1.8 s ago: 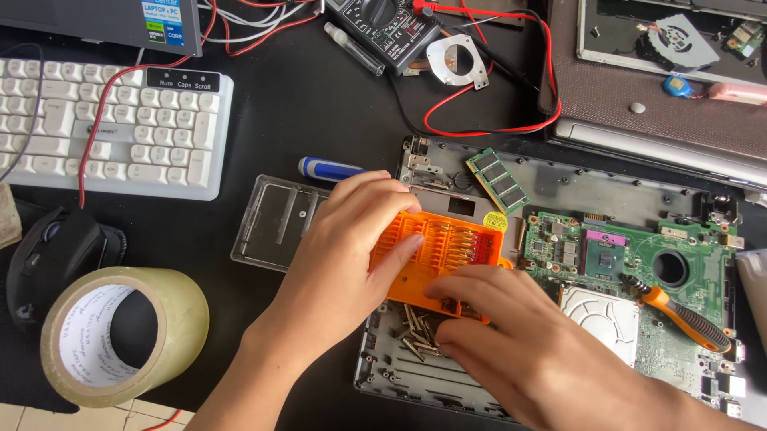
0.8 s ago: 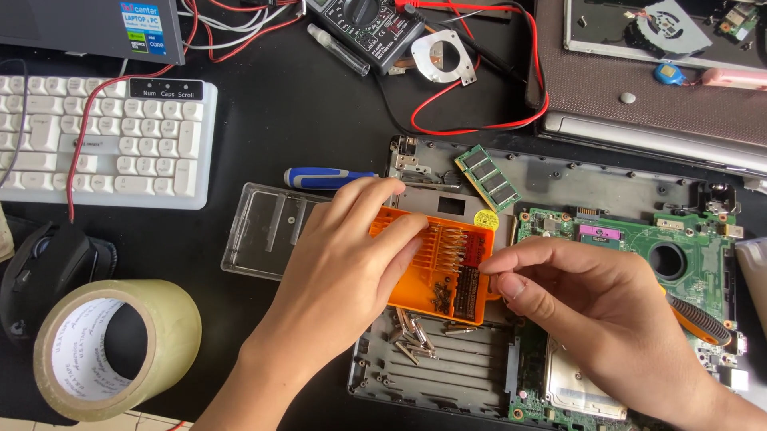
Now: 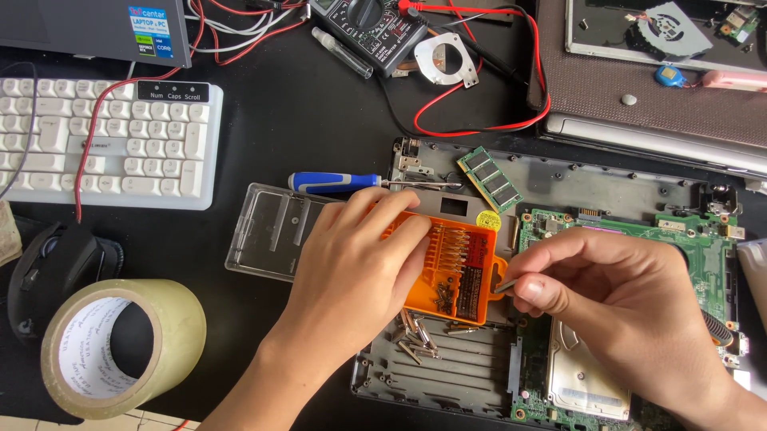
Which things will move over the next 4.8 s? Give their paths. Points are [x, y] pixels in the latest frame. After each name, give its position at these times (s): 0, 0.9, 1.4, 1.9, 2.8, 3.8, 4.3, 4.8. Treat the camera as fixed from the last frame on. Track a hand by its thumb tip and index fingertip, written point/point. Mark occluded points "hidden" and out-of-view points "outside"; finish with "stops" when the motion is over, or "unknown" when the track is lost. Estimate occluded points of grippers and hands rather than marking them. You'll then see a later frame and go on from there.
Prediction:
small silver screwdriver bit: [505, 286] [489, 292] [503, 297] [581, 347] [609, 377] [571, 334] [575, 339] [579, 346]
orange and black screwdriver handle: [712, 327] [712, 327] [712, 327] [712, 327] [701, 314] [695, 315] [690, 315] [682, 313]
left hand: [420, 239]/[418, 234] [426, 247]/[425, 218] [436, 262]/[441, 222] [572, 350]/[587, 326] [605, 363]/[616, 366] [581, 340]/[584, 333] [586, 346]/[588, 335] [583, 349]/[590, 349]
right hand: [519, 289]/[517, 279] [490, 300]/[505, 272] [501, 296]/[511, 277] [590, 361]/[616, 275] [669, 308]/[674, 287] [675, 309]/[677, 290] [671, 309]/[676, 288] [659, 365]/[661, 331]

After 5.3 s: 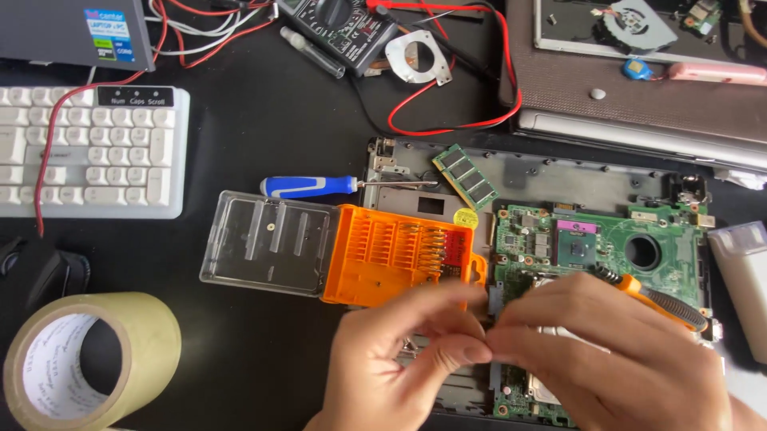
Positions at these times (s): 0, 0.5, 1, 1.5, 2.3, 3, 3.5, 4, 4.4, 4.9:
left hand: [486, 340]/[481, 299] [362, 254]/[361, 244] stops
right hand: [515, 364]/[498, 349] [420, 242]/[415, 244] [413, 235]/[431, 253] [409, 236]/[422, 251] [411, 236]/[421, 248] [423, 355]/[426, 366] [409, 362]/[422, 363] [413, 355]/[416, 360] [408, 349]/[422, 357] [474, 359]/[462, 367]

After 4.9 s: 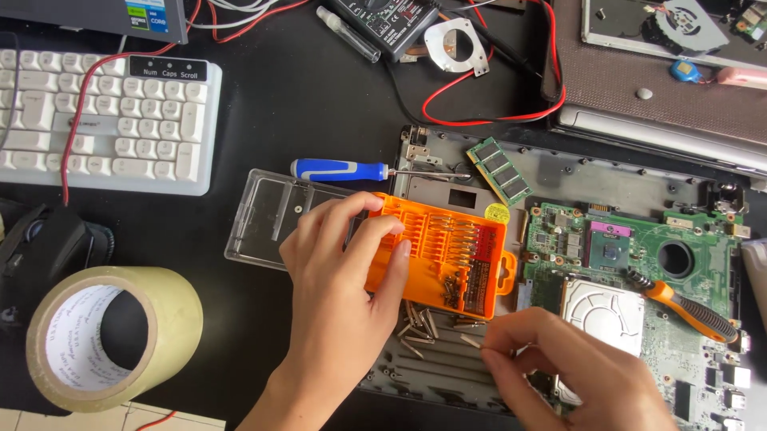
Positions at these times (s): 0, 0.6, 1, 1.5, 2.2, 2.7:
small silver screwdriver bit: [472, 342] [526, 356] [566, 367] [577, 386] hidden hidden
orange and black screwdriver handle: [686, 306] [686, 306] [686, 306] [686, 306] [690, 311] [696, 295]
left hand: [400, 244]/[398, 230] [535, 347]/[530, 323] [577, 381]/[580, 352] [594, 392]/[556, 375] [484, 289]/[483, 277] [432, 280]/[436, 275]
right hand: [503, 359]/[491, 366] [539, 366]/[535, 337] [571, 381]/[582, 332] [580, 412]/[593, 311] [671, 348]/[665, 337] [629, 343]/[621, 323]

